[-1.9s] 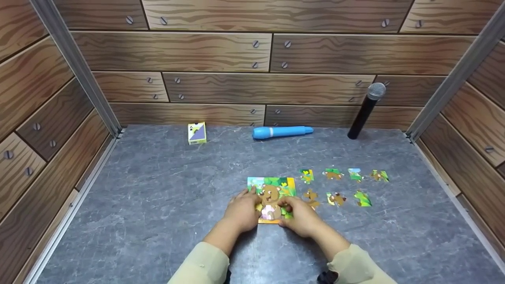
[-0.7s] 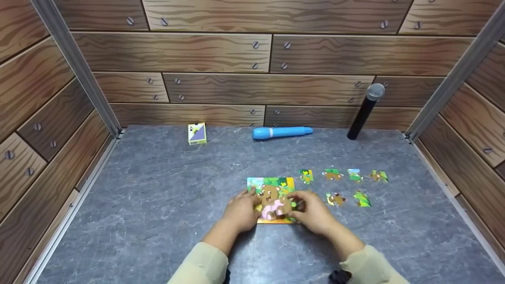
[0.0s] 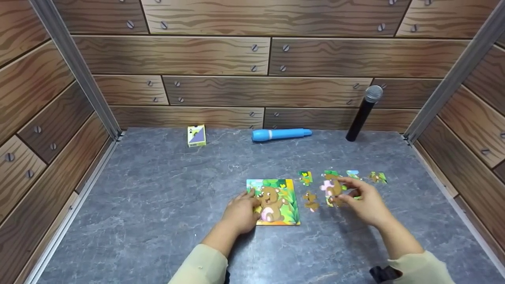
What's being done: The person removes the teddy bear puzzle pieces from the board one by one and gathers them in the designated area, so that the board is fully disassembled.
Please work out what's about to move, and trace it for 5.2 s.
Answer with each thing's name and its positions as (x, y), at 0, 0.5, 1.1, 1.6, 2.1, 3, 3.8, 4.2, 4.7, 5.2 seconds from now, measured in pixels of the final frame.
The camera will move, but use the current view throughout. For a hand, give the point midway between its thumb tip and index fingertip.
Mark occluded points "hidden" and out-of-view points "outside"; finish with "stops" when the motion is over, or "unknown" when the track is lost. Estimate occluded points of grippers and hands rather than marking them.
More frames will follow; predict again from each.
pink and brown puzzle piece: (332, 188) (352, 183) (372, 182) (383, 184) (390, 194) (389, 200) stops
right hand: (343, 190) (362, 185) (382, 185) (392, 187) (400, 196) (399, 200) (400, 200) (401, 199) (385, 190) (342, 185)

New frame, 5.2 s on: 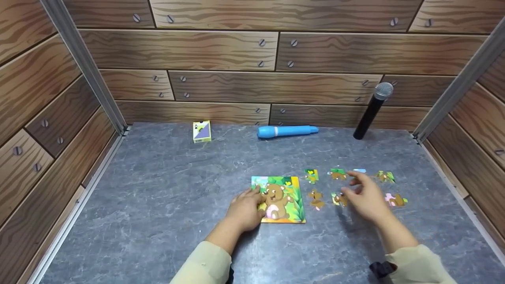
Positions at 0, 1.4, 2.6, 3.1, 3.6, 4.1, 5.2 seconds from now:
yellow and green corner puzzle piece: hidden (262, 211) (262, 208) (261, 206) (261, 205) (267, 202) (313, 203)
right hand: (349, 184) (274, 214) (275, 215) (276, 213) (276, 213) (283, 207) (322, 207)

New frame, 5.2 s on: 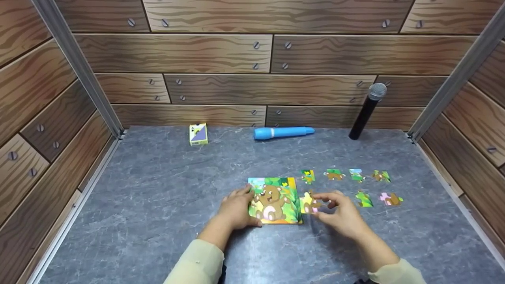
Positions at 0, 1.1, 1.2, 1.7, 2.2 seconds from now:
yellow and green corner puzzle piece: (309, 204) (319, 220) (319, 221) (319, 224) (319, 227)
right hand: (318, 207) (329, 223) (329, 224) (329, 227) (329, 230)

